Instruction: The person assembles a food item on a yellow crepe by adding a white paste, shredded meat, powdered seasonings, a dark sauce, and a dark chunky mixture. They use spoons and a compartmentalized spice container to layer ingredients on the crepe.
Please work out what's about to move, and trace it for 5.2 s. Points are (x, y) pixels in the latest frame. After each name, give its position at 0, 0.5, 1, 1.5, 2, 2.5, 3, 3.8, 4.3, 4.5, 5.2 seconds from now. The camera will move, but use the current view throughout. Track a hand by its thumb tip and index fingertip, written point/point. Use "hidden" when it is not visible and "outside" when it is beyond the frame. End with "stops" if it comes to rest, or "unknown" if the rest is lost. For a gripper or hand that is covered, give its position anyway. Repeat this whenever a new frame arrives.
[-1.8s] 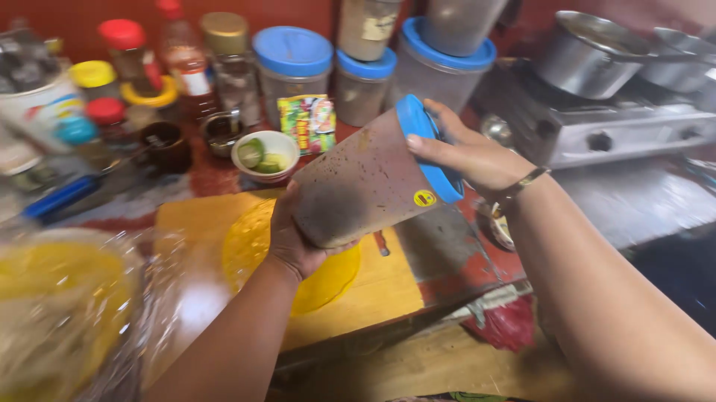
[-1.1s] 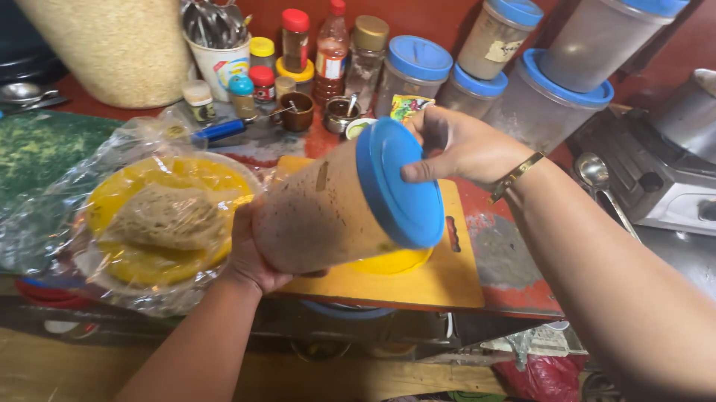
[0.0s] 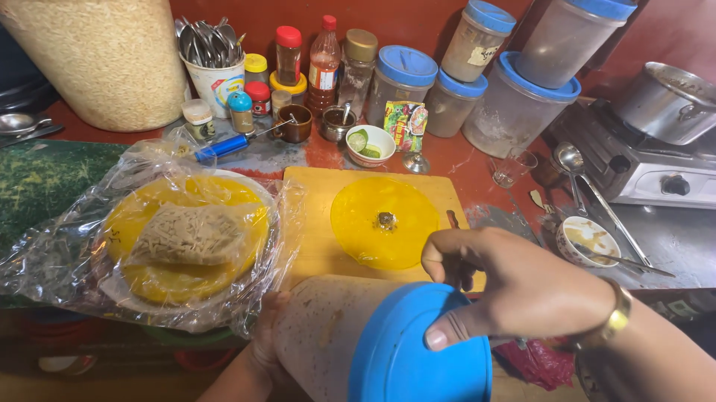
translucent plastic sauce container: (324, 335) (330, 318) (324, 183) (313, 168) (315, 172) (316, 170) (312, 170) (304, 150) (295, 144) (291, 142) (295, 158)
round blue lid: (423, 355) (422, 340) (344, 118) (312, 119) (324, 131) (313, 130) (310, 131) (309, 127) (301, 123) (297, 123) (304, 114)
left hand: (296, 287)/(360, 290) (303, 272)/(358, 273) (261, 176)/(295, 169) (263, 92)/(279, 92) (366, 120)/(322, 80) (351, 104)/(336, 100) (361, 101)/(350, 104) (367, 92)/(353, 102) (354, 84)/(336, 95) (352, 86)/(333, 98) (340, 48)/(337, 82)
right hand: (430, 351)/(445, 289) (423, 319)/(448, 272) (332, 71)/(327, 89) (306, 82)/(311, 99) (339, 169)/(334, 119) (319, 178)/(342, 104) (316, 181)/(347, 109) (273, 143)/(364, 116) (272, 137)/(348, 100) (270, 139)/(342, 101) (351, 103)/(346, 91)

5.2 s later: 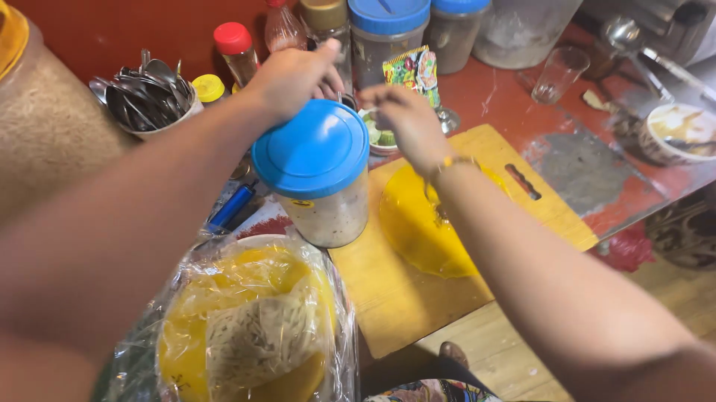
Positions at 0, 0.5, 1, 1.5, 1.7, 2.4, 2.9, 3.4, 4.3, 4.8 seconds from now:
translucent plastic sauce container: (324, 203) (320, 204) (306, 215) (303, 219) (306, 219) (310, 214) (308, 214) (310, 218) (328, 200) (318, 180)
round blue lid: (311, 148) (291, 161) (289, 158) (281, 163) (281, 162) (276, 157) (280, 160) (269, 168) (258, 176) (263, 152)
left hand: (323, 51)/(332, 90) (309, 180)/(268, 121) (315, 208)/(273, 127) (314, 209)/(274, 127) (316, 209)/(280, 127) (321, 205)/(287, 130) (320, 208)/(289, 128) (322, 210)/(287, 133) (262, 143)/(290, 132) (252, 147)/(275, 139)
right hand: (367, 117)/(352, 101) (274, 103)/(292, 92) (279, 109)/(287, 108) (268, 105)/(290, 106) (266, 108)/(286, 108) (261, 114)/(277, 95) (264, 82)/(274, 69) (253, 81)/(275, 80) (242, 93)/(258, 95) (262, 41)/(285, 55)

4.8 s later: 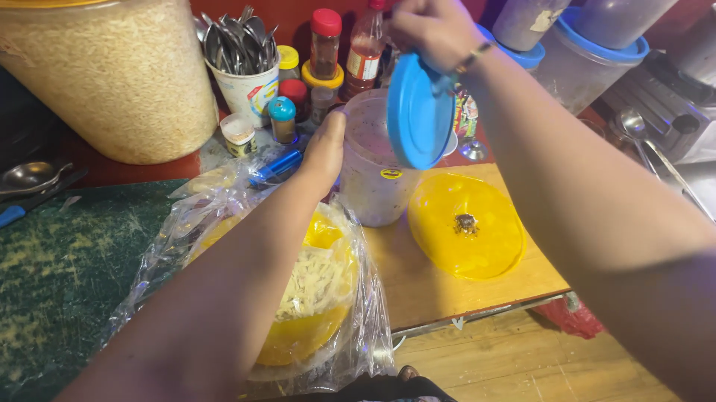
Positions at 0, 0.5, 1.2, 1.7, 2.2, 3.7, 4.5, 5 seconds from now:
translucent plastic sauce container: (380, 165) (383, 164) (412, 185) (446, 195) (453, 196) (431, 173) (436, 156) (434, 145)
round blue lid: (421, 111) (588, 177) hidden hidden (616, 231) stops
metal spoon: hidden hidden hidden hidden hidden (443, 188) (515, 203) (536, 231)
left hand: (339, 116)/(350, 118) (342, 116)/(359, 111) (389, 138)/(398, 117) (430, 158)/(444, 125) (445, 156)/(452, 133) (423, 222)/(421, 201) (433, 208)/(424, 182) (428, 195)/(417, 171)
right hand: (395, 29)/(406, 47) (578, 158)/(604, 178) (451, 179)/(419, 178) (455, 190)/(440, 192) (457, 187)/(452, 187) (476, 191)/(461, 184) (569, 221)/(551, 206) (589, 251)/(573, 244)

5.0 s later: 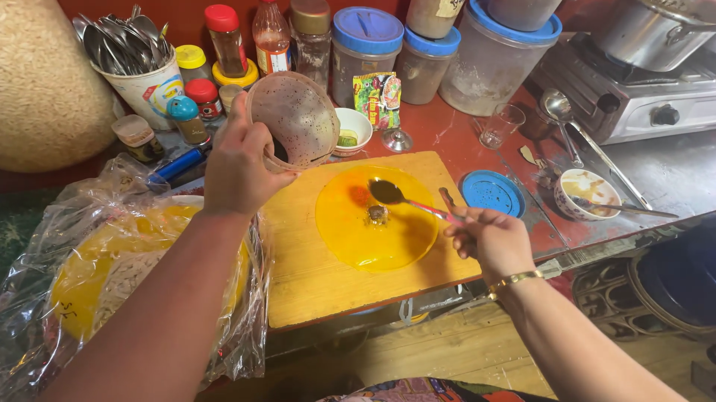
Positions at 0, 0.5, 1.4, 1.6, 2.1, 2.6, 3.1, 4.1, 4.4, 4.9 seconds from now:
translucent plastic sauce container: (285, 125) (284, 125) (276, 123) (280, 128) (287, 144) (292, 140) (289, 125) stops
metal spoon: (420, 205) (425, 209) (424, 196) (416, 153) (298, 154) (323, 154) (400, 158) (425, 209) (428, 199) (420, 149)
left hand: (294, 177)/(265, 152) (292, 174)/(260, 150) (287, 167)/(248, 144) (290, 177)/(250, 151) (297, 203)/(271, 172) (296, 199)/(272, 168) (299, 175)/(264, 153) stops
right hand: (468, 219)/(456, 214) (467, 224)/(454, 212) (471, 214)/(459, 202) (472, 172)/(456, 163) (316, 142)/(308, 136) (355, 149)/(342, 144) (459, 174)/(449, 165) (465, 221)/(454, 214) (476, 211)/(464, 206) (483, 167)/(471, 158)

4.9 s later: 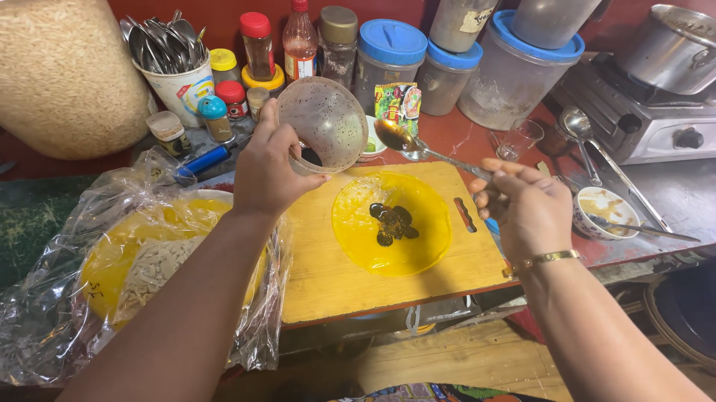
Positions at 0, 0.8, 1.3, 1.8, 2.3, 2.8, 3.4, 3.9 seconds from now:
translucent plastic sauce container: (315, 128) (314, 128) (316, 129) (317, 133) (297, 141) (294, 143) (299, 169) (299, 169)
round blue lid: (494, 223) (494, 223) (494, 223) (494, 223) (488, 209) (450, 126) (269, 113) (252, 96)
metal spoon: (439, 156) (440, 214) (441, 190) (334, 159) (311, 139) (284, 116) hidden hidden
left hand: (324, 177)/(291, 153) (322, 176)/(290, 152) (322, 179)/(291, 153) (324, 187)/(292, 159) (310, 162)/(266, 145) (306, 151)/(233, 87) (259, 96)/(253, 111) (248, 78)/(250, 85)
right hand: (501, 176)/(489, 167) (478, 228)/(468, 218) (497, 206)/(485, 200) (348, 147)/(339, 141) (488, 192)/(495, 187) (479, 135)/(494, 121) (326, 89)/(331, 97) (314, 78)/(321, 90)

